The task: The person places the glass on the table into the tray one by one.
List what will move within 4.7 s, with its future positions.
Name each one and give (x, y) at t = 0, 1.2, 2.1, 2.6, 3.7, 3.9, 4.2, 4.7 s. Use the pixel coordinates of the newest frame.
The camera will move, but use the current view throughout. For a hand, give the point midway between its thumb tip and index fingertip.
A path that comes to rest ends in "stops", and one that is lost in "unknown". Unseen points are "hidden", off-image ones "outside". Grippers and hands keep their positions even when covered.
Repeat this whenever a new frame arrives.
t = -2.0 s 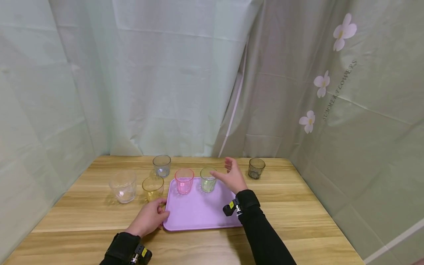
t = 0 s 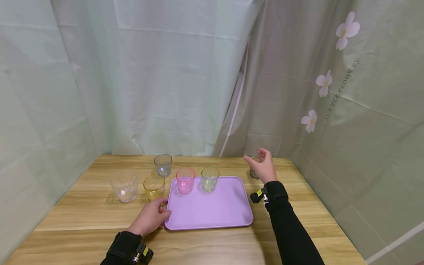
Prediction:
dark smoky glass: (254, 169) (254, 169) (257, 168) (257, 167) (257, 166) (259, 164) (259, 162) (259, 159)
right hand: (247, 153) (255, 159) (252, 166) (251, 167) (250, 165) (251, 164) (252, 162) (251, 159)

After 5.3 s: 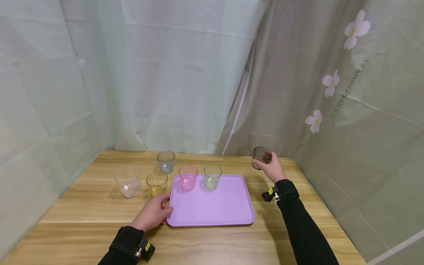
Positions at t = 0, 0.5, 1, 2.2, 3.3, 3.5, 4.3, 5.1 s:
dark smoky glass: (261, 158) (260, 158) (257, 158) (245, 164) (238, 173) (236, 174) stops
right hand: (253, 157) (252, 158) (248, 157) (235, 164) (228, 172) (227, 174) stops

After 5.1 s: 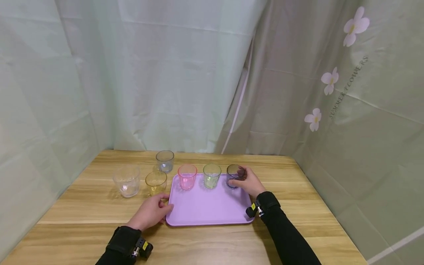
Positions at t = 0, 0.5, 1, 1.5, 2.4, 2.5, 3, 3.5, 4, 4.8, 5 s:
large clear glass: (127, 182) (127, 182) (127, 182) (127, 182) (127, 182) (127, 182) (127, 182) (127, 182) (126, 182) (122, 178) (121, 175)
left hand: (164, 204) (161, 198) (152, 177) (118, 160) (111, 172) (111, 174) (116, 175) (121, 177) (121, 178) (116, 173) (115, 170)
right hand: (228, 175) (232, 174) (246, 171) (250, 187) (243, 204) stops

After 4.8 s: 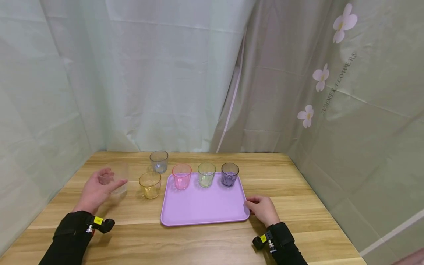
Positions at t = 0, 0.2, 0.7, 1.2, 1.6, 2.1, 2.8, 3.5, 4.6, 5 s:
large clear glass: (115, 180) (114, 177) (113, 168) (116, 161) (125, 158) (137, 157) (151, 159) (165, 161) (185, 161) (191, 164)
left hand: (109, 174) (108, 171) (106, 163) (110, 155) (119, 153) (131, 152) (147, 155) (161, 157) (181, 158) (186, 161)

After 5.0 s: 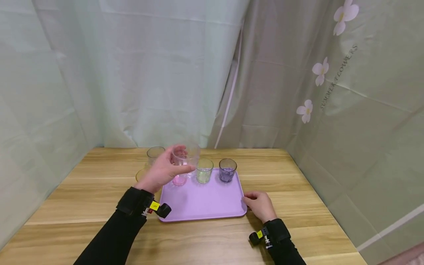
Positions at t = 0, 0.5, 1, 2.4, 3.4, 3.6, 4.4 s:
large clear glass: (186, 160) (195, 164) (205, 168) (223, 183) (232, 192) stops
left hand: (183, 158) (192, 162) (201, 166) (218, 182) (229, 192) stops

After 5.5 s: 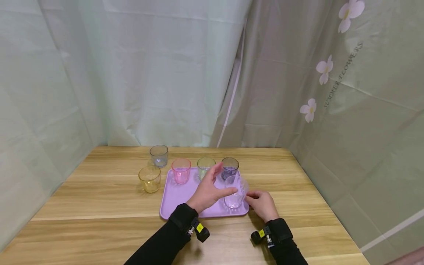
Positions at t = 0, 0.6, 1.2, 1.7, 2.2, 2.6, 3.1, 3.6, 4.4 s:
left hand: (221, 176) (214, 168) (200, 161) (191, 159) (181, 155) (174, 153) (161, 147) (152, 145) (140, 152)

